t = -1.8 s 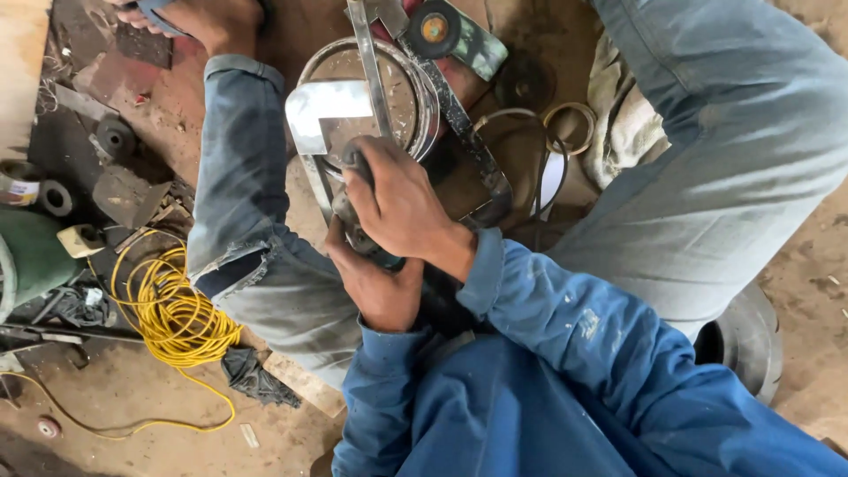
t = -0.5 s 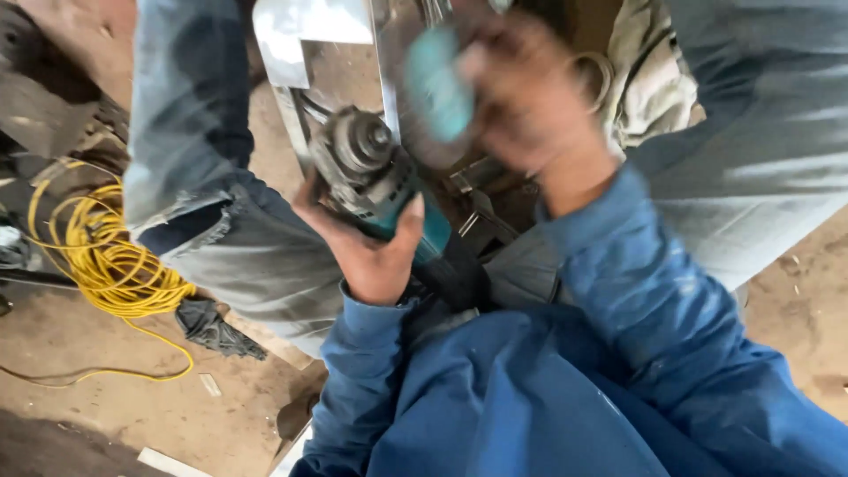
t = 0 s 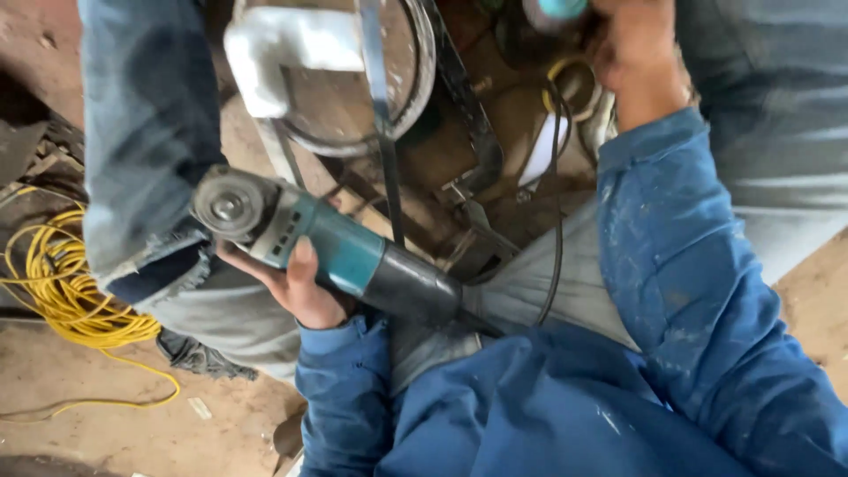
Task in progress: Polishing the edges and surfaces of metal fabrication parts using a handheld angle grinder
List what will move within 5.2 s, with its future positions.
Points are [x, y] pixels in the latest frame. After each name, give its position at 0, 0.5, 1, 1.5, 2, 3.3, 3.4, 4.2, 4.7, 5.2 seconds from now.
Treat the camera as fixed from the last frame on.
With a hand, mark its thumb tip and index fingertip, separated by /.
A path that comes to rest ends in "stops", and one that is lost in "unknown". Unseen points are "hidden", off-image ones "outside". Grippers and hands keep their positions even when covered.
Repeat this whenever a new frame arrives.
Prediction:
teal angle grinder: [334, 249] [338, 235] [337, 244] [344, 264] [342, 263] [347, 268] [349, 267] [353, 266] [398, 248] [376, 248]
polishing wheel with teal center: [556, 11] [541, 9] [519, 6] stops
polishing disc with orange center: hidden hidden outside [441, 138] [380, 191] [297, 182] [296, 182] [306, 181] [349, 159] [305, 164]
left hand: [304, 242]/[219, 248] [316, 227]/[253, 206] [314, 227]/[258, 189] [320, 243]/[251, 201] [319, 243]/[254, 204] [325, 240]/[267, 201] [328, 238]/[270, 201] [336, 241]/[271, 195] [376, 228]/[287, 206] [353, 226]/[279, 186]
right hand: outside/[625, 14] outside outside [477, 170]/[559, 77] [364, 276]/[418, 312] [263, 170]/[265, 141] [262, 167]/[260, 136] [272, 147]/[271, 127] [517, 26]/[518, 36] [571, 159]/[583, 137]

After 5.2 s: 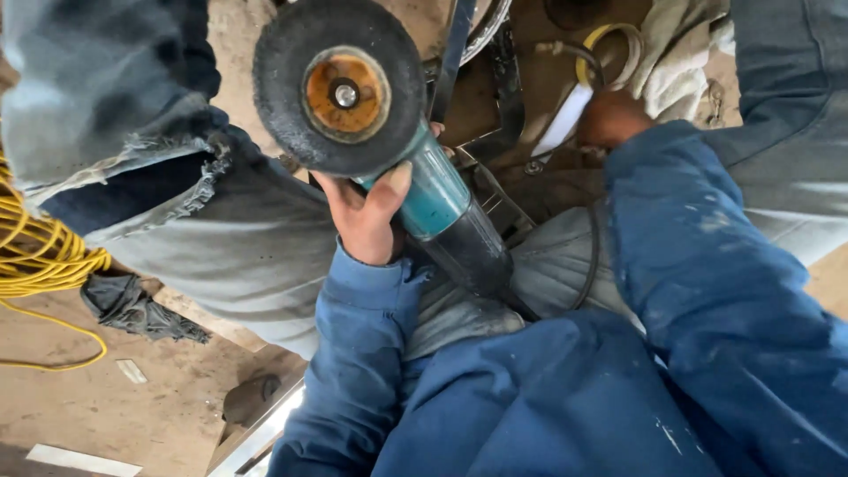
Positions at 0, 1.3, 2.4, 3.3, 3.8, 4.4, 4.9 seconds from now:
teal angle grinder: [431, 199] [415, 214] stops
polishing disc with orange center: [341, 87] [356, 86] [371, 81] [373, 76] stops
metal lock nut: hidden [349, 124] [353, 95] [338, 95] [351, 91] [352, 90] [345, 95]
left hand: [407, 169]/[319, 108] [389, 176]/[324, 99] [405, 168]/[332, 104] [402, 168]/[328, 101] [400, 164]/[329, 99] [405, 162]/[334, 103] [409, 168]/[331, 99]
right hand: [589, 134]/[601, 113] [353, 126]/[343, 78] [357, 113]/[358, 49] [365, 190]/[337, 92] [364, 182]/[348, 94] [380, 202]/[363, 103] [374, 189]/[373, 73]

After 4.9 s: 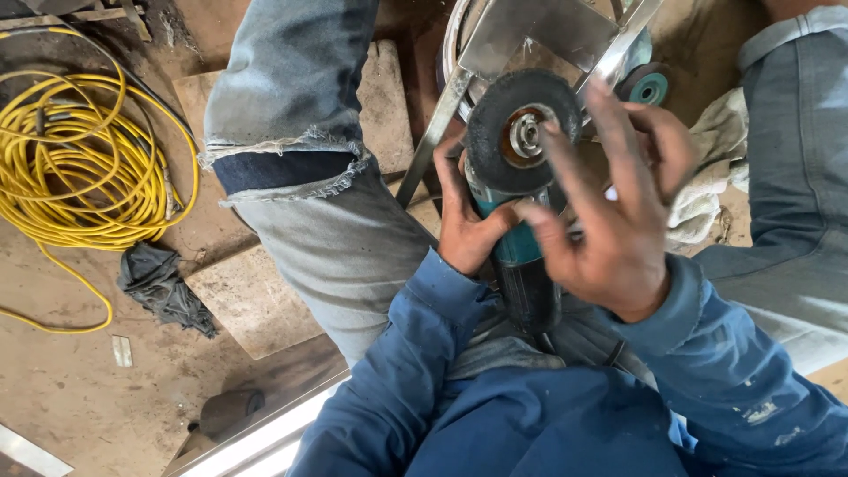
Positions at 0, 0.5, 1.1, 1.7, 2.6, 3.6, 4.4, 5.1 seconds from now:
teal angle grinder: [519, 241] [521, 236] [524, 236] [526, 238] [519, 246] [526, 247] [530, 249] [532, 260]
polishing disc with orange center: [523, 131] [522, 131] [528, 132] [525, 132] [523, 134] [531, 144] [531, 147] [553, 153]
metal lock nut: [526, 134] [525, 136] [533, 137] [531, 135] [529, 137] [534, 146] [530, 153] [551, 159]
left hand: [526, 202]/[475, 138] [529, 201]/[479, 140] [530, 203]/[482, 139] [526, 202]/[478, 139] [526, 201]/[480, 144] [532, 208]/[489, 144] [530, 213]/[488, 146] [538, 225]/[496, 141]
right hand: [523, 205]/[551, 124] [525, 146]/[534, 110] [534, 153]/[553, 108] [534, 171]/[561, 110] [513, 233]/[517, 152] [540, 239]/[564, 147] [506, 201]/[552, 99] [507, 212]/[619, 108]

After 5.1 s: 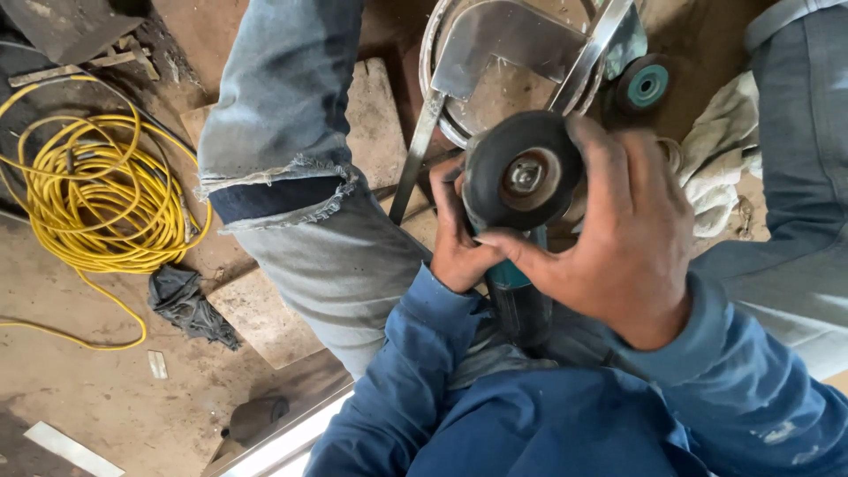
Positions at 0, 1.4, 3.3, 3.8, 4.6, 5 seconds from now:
teal angle grinder: [511, 276] [534, 292] outside outside [729, 150] outside
polishing disc with orange center: [523, 171] [555, 200] outside outside [758, 46] [842, 28]
left hand: [512, 242]/[473, 158] [530, 269]/[498, 203] outside [843, 291]/[809, 152] [683, 268]/[643, 216] [624, 283]/[622, 246]
right hand: [481, 232]/[579, 126] [502, 226]/[496, 239] [766, 314]/outside [800, 198]/[840, 146] [825, 123]/[730, 121] outside

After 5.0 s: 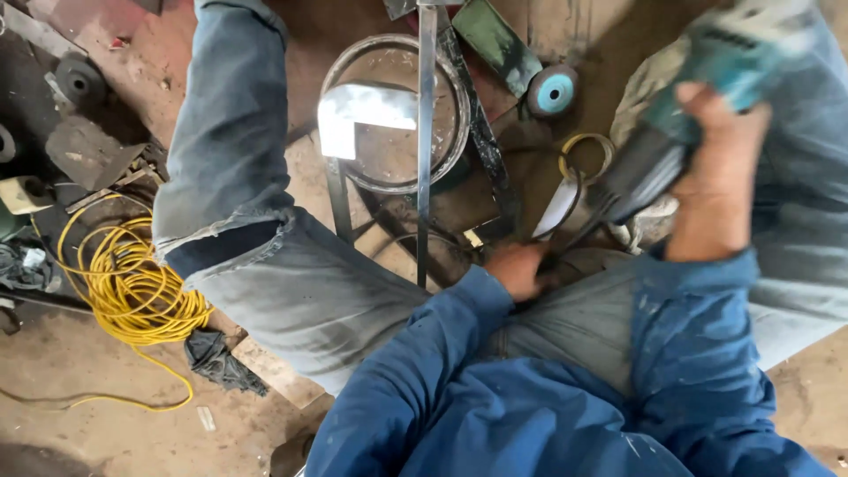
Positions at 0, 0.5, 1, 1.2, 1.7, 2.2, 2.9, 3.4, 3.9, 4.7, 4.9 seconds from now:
teal angle grinder: [696, 99] [725, 90] [710, 103] [700, 108] [660, 106] [560, 127] [554, 95] [616, 82] [581, 131] [462, 128] [442, 148]
polishing disc with orange center: [632, 38] outside outside [697, 8] [656, 14] [539, 67] [537, 34] outside outside outside outside
green polishing compound bar: [497, 45] [488, 26] [500, 20] [506, 26] stops
left hand: [555, 285]/[555, 250] [526, 91]/[555, 52] [548, 65]/[572, 30] [533, 145]/[537, 138] [543, 138]/[558, 95] [569, 200]/[540, 179] [552, 171]/[512, 150] [578, 224]/[539, 158] [545, 278]/[522, 194] [477, 271]/[454, 212] [489, 311]/[451, 252]
right hand: [683, 96]/[697, 89] [688, 98]/[701, 83] [672, 114]/[693, 104] [667, 116]/[705, 114] [632, 101]/[657, 96] [541, 119]/[552, 130] [538, 84]/[542, 98] [593, 88]/[605, 79] [549, 163]/[584, 131] [428, 155]/[445, 110] [416, 166]/[442, 86]

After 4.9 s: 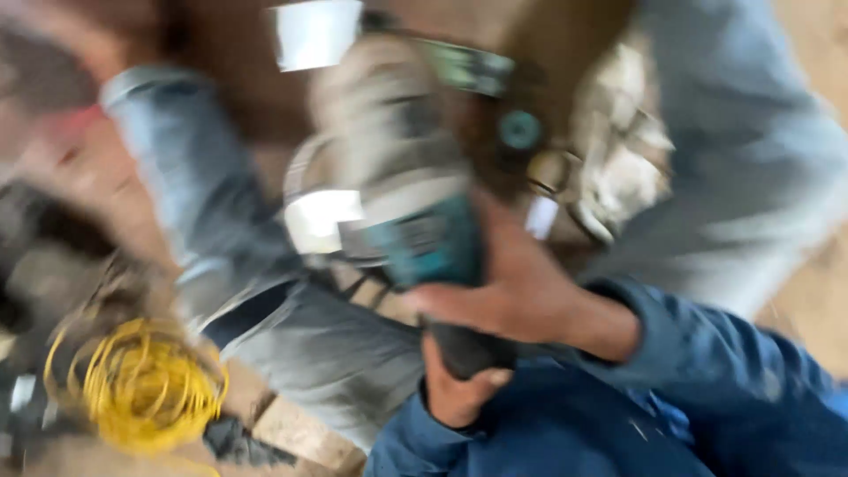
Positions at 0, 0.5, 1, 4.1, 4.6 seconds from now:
teal angle grinder: [424, 232] [549, 212] [486, 166] [504, 178] [515, 186]
polishing disc with orange center: [364, 82] [429, 112] [373, 75] [389, 86] [418, 86]
left hand: [504, 370]/[452, 311] [674, 337]/[656, 280] [574, 272]/[585, 190] unknown
right hand: [410, 288]/[416, 197] [509, 279]/[522, 176] [462, 190]/[482, 119] [520, 194]/[508, 154] [499, 194]/[498, 137]

